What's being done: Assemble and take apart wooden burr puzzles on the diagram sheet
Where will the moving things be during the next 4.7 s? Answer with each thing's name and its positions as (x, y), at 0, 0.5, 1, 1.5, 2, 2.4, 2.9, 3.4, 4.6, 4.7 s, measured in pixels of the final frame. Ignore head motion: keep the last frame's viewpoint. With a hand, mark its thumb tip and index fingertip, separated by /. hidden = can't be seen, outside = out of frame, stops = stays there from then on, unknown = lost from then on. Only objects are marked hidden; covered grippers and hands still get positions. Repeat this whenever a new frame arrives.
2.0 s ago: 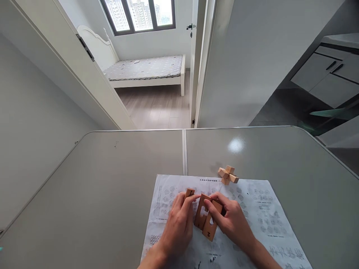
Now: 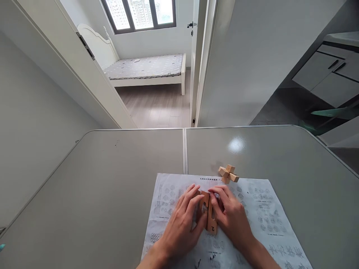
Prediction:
reddish-brown wooden slat with oval slot: (212, 216) (206, 209) (184, 191) (175, 189) stops
reddish-brown wooden slat with C-shaped slot: (204, 205) (198, 202) (177, 187) (172, 187) (166, 188) stops
pale wooden bar with wide notch: (228, 174) (228, 174) (228, 174) (228, 174) (228, 174) (228, 174) (227, 174) (225, 173) (207, 201) (207, 202)
pale notched wooden bar: (228, 174) (228, 174) (228, 174) (228, 174) (228, 174) (228, 174) (227, 174) (225, 173) (205, 201) (205, 202)
pale notched wooden bar marked 2: (228, 174) (228, 174) (228, 174) (228, 174) (228, 174) (228, 174) (227, 174) (225, 173) (210, 201) (210, 202)
left hand: (200, 214)/(207, 198) (202, 221)/(211, 198) (179, 202)/(186, 181) (176, 199)/(175, 177) (185, 218)/(194, 204) (209, 223)/(216, 226) (224, 219)/(227, 222) (220, 213)/(222, 217) (222, 230)/(211, 183) (219, 230)/(212, 184)
right hand: (213, 195)/(208, 194) (213, 197)/(206, 193) (211, 198)/(205, 195) (209, 199)/(204, 200) (212, 198)/(207, 199) (228, 189)/(223, 189) (232, 179)/(230, 174) (229, 181)/(226, 181) (222, 210)/(221, 218) (223, 211)/(224, 220)

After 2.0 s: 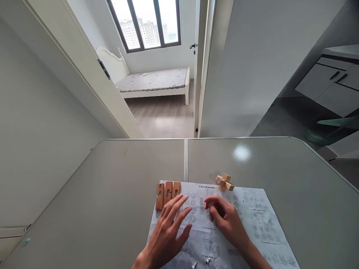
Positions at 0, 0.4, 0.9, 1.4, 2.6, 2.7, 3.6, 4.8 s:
pale wooden bar with wide notch: (225, 183) (225, 183) (223, 183) (222, 181) (204, 206) (204, 207) (205, 208) (210, 223)
pale notched wooden bar: (225, 183) (225, 183) (223, 183) (222, 181) (203, 206) (203, 207) (205, 208) (210, 221)
pale notched wooden bar marked 2: (225, 183) (225, 183) (223, 183) (222, 181) (207, 207) (207, 208) (207, 208) (211, 220)
left hand: (184, 221)/(193, 208) (205, 227)/(211, 229) (219, 224)/(222, 227) (215, 218)/(218, 222) (216, 233)/(207, 190) (213, 233)/(208, 191) (214, 227)/(210, 195) (221, 247)/(219, 211)
right hand: (208, 204)/(205, 205) (223, 196)/(219, 196) (226, 187)/(226, 182) (224, 189)/(223, 189) (216, 215)/(216, 222) (217, 216)/(219, 224) (217, 209)/(214, 215) (211, 225)/(213, 237)

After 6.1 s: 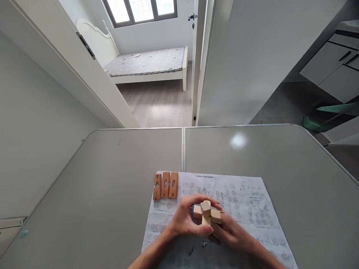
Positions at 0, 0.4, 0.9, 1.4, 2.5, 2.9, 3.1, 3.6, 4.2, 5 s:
pale wooden bar with wide notch: (206, 214) (208, 214) (210, 209) (209, 201) (208, 201) (201, 194) (201, 195) (189, 182) (184, 186) (183, 178)
pale notched wooden bar: (207, 214) (208, 214) (210, 210) (209, 200) (208, 201) (211, 197) (212, 197) (213, 191) (211, 192) (201, 203)
pale notched wooden bar marked 2: (206, 211) (206, 214) (208, 210) (208, 201) (207, 201) (209, 200) (210, 200) (211, 191) (208, 192) (206, 204)
left hand: (217, 235)/(218, 207) (210, 241)/(218, 200) (208, 234)/(215, 189) (217, 222)/(209, 186) (217, 224)/(206, 186) (209, 211)/(199, 180) (209, 212)/(195, 179) (192, 189)/(187, 171) (188, 194)/(190, 174) (202, 199)/(203, 199)
right hand: (207, 223)/(213, 237) (211, 222)/(212, 237) (210, 217)/(215, 231) (211, 208)/(204, 210) (210, 206)/(207, 214) (209, 205)/(212, 215) (209, 204)/(213, 215) (211, 198)/(218, 212) (210, 200)/(216, 213) (203, 209)/(201, 208)

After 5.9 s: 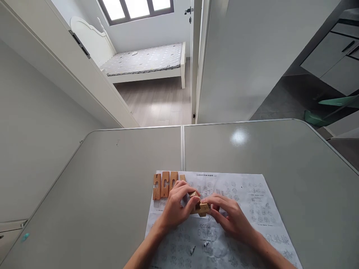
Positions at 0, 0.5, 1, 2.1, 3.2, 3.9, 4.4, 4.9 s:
pale notched wooden bar: (198, 204) (197, 199) (198, 198) (196, 194) (195, 194) (189, 189) (186, 191) (183, 193)
pale notched wooden bar marked 2: (203, 208) (203, 208) (205, 212) (202, 186) (199, 191) (193, 190) (190, 188) (191, 187)
left hand: (196, 195)/(199, 200) (199, 196)/(200, 199) (197, 193)/(199, 190) (192, 185)/(195, 180) (205, 202)/(198, 179) (199, 194)/(197, 179) (193, 190)/(195, 181) (222, 227)/(227, 201)
right hand: (209, 209)/(202, 204) (207, 210)/(204, 210) (213, 208)/(208, 207) (212, 195)/(206, 191) (208, 201)/(202, 192) (207, 211)/(198, 195) (209, 202)/(202, 194) (222, 189)/(213, 186)

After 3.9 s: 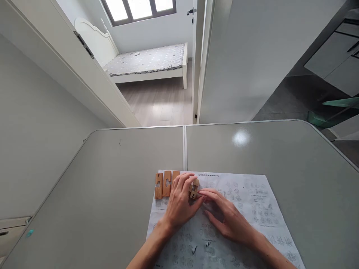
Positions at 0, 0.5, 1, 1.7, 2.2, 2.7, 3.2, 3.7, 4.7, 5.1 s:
left hand: (201, 193)/(199, 179) (195, 189)/(197, 180) (224, 227)/(229, 201) (224, 227)/(228, 198) (223, 226)/(225, 213) (223, 226)/(227, 209) (223, 226)/(225, 212) (223, 226)/(225, 213) (223, 227)/(227, 212) (224, 226)/(225, 214)
right hand: (209, 211)/(200, 195) (211, 201)/(204, 194) (225, 189)/(215, 186) (227, 188)/(217, 186) (206, 209)/(197, 208) (206, 210)/(196, 208) (206, 210)/(199, 209) (206, 209)/(199, 209) (206, 210)/(196, 209) (208, 205)/(201, 208)

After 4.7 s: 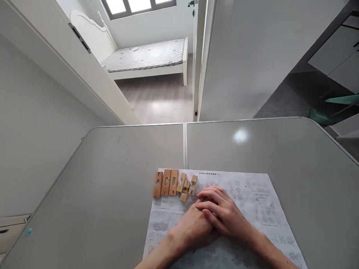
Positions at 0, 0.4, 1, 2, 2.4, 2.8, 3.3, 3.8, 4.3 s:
reddish-brown wooden slat with oval slot: (174, 182) (174, 182) (174, 182) (174, 182) (174, 184) (173, 186) (173, 190) (174, 210) (193, 226)
reddish-brown wooden slat with C-shaped slot: (166, 182) (166, 182) (166, 182) (166, 182) (167, 186) (165, 190) (165, 195) (165, 216) (185, 233)
left hand: (224, 226)/(228, 211) (224, 226)/(226, 213) (217, 236)/(226, 225) (174, 205)/(170, 169) (176, 199)/(175, 170) (175, 198)/(175, 174) (175, 203)/(175, 179) (178, 228)/(176, 196) (200, 247)/(192, 206)
right hand: (207, 209)/(197, 208) (209, 204)/(202, 207) (220, 190)/(214, 192) (218, 191)/(213, 194) (217, 191)/(212, 192) (217, 192)/(213, 193) (217, 191)/(213, 193) (217, 192)/(213, 194) (214, 198)/(209, 198)

